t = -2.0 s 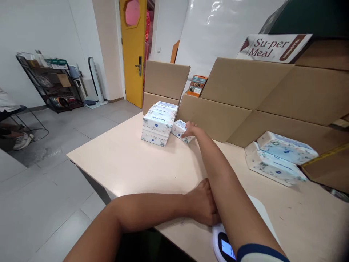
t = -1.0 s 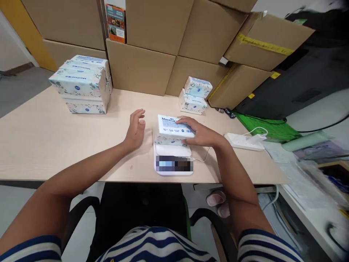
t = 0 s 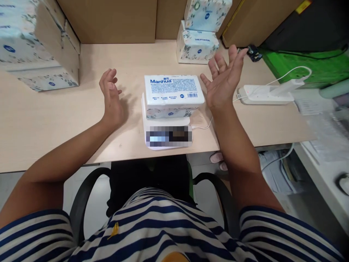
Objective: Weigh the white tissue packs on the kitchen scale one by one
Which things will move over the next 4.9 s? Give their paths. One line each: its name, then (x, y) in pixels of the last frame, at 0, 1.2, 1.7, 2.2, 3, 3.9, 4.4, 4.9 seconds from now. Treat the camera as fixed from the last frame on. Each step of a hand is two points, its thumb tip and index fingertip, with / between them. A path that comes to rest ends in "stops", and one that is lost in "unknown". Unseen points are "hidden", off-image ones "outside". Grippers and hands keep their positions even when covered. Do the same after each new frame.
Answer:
white Manhua tissue pack: (173, 95) (173, 95) (173, 95) (155, 98) (193, 25) (199, 27) stops
right hand: (201, 77)/(198, 44) (197, 77)/(196, 53) (198, 82)/(186, 53) (157, 117)/(145, 80) (195, 51)/(195, 4) (181, 71)/(191, 43) (187, 90)/(216, 56) unknown

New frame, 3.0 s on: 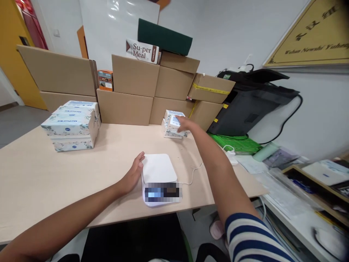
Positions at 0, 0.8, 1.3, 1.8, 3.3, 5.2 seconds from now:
white Manhua tissue pack: (68, 126) (68, 126) (68, 126) (68, 126) (73, 131) (162, 163)
left hand: (142, 161)/(144, 152) (142, 165)/(148, 159) (119, 144)/(107, 135) (97, 141)/(55, 132) (91, 136)/(51, 127) (157, 189)/(149, 150)
right hand: (178, 133)/(175, 116) (172, 143)/(176, 130) (178, 155)/(191, 138) unknown

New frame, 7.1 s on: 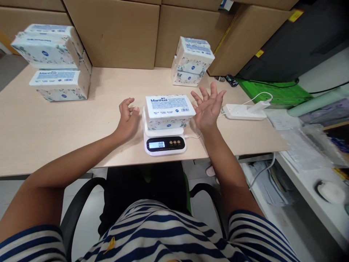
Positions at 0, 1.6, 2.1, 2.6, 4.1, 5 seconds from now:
white Manhua tissue pack: (169, 111) (169, 111) (165, 107) (185, 90) (190, 86) (190, 86)
white Manhua tissue pack: (60, 84) (60, 84) (60, 84) (60, 84) (57, 88) (123, 104)
left hand: (137, 108)/(133, 100) (146, 119)/(144, 99) unknown
right hand: (227, 91)/(211, 76) (199, 100)/(183, 86) (170, 121)/(180, 91) (193, 91)/(197, 83) (188, 98)/(194, 86) (187, 96)/(193, 81)

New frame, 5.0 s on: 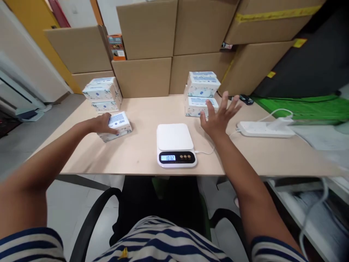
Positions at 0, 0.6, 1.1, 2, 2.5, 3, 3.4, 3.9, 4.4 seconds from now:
white Manhua tissue pack: (143, 122) (179, 130) (176, 128) (176, 128) (176, 128) (173, 129) (195, 108) (200, 91) (204, 93)
right hand: (200, 115)/(204, 102) (201, 115)/(204, 103) (209, 111)/(217, 100) (209, 113)/(215, 102) (209, 113)/(215, 101) (180, 141)/(178, 115) (200, 117)/(211, 98) (209, 94)/(208, 85) (190, 107)/(197, 91)

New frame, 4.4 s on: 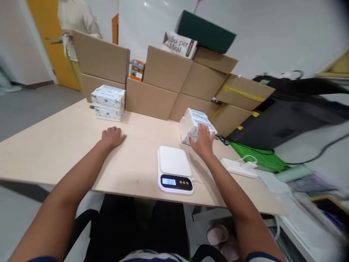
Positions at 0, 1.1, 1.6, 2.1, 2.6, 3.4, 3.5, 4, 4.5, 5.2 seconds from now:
white Manhua tissue pack: (107, 98) (107, 98) (107, 98) (101, 96) (191, 146) (184, 152) (184, 152) (185, 152) (186, 152) (183, 152)
left hand: (126, 135)/(122, 132) (121, 110)/(94, 91) (120, 106)/(95, 89) (100, 92)/(91, 91) (187, 147)/(189, 135) (159, 138)/(155, 134) (160, 138)/(156, 135) (162, 139)/(157, 136) (163, 139)/(158, 136) (166, 142)/(161, 138)
right hand: (190, 136)/(198, 124) (199, 151)/(211, 141) (201, 150)/(211, 143) (199, 150)/(207, 143) (210, 148)/(194, 137) (218, 146)/(197, 141) (216, 145)/(195, 139) (217, 146)/(195, 138) (214, 147)/(193, 136) (212, 148)/(190, 135)

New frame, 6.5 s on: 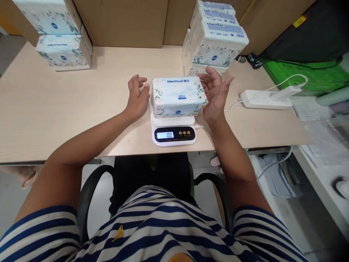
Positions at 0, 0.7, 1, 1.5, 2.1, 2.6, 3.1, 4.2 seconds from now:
white Manhua tissue pack: (179, 96) (174, 97) (159, 86) (145, 55) (147, 52) (152, 48) (153, 47) (147, 51)
left hand: (148, 83)/(145, 82) (147, 82)/(145, 82) (130, 75)/(135, 80) (141, 84)/(147, 90) (142, 84)/(148, 90) (143, 85)/(147, 90) (143, 84)/(148, 91) (29, 54)/(29, 55)
right hand: (235, 80)/(198, 67) (179, 112)/(189, 70) (162, 88)/(168, 65) (144, 67)/(138, 54) (147, 69)/(136, 50) (139, 65)/(139, 51) (135, 57)/(139, 50) (92, 65)/(99, 57)

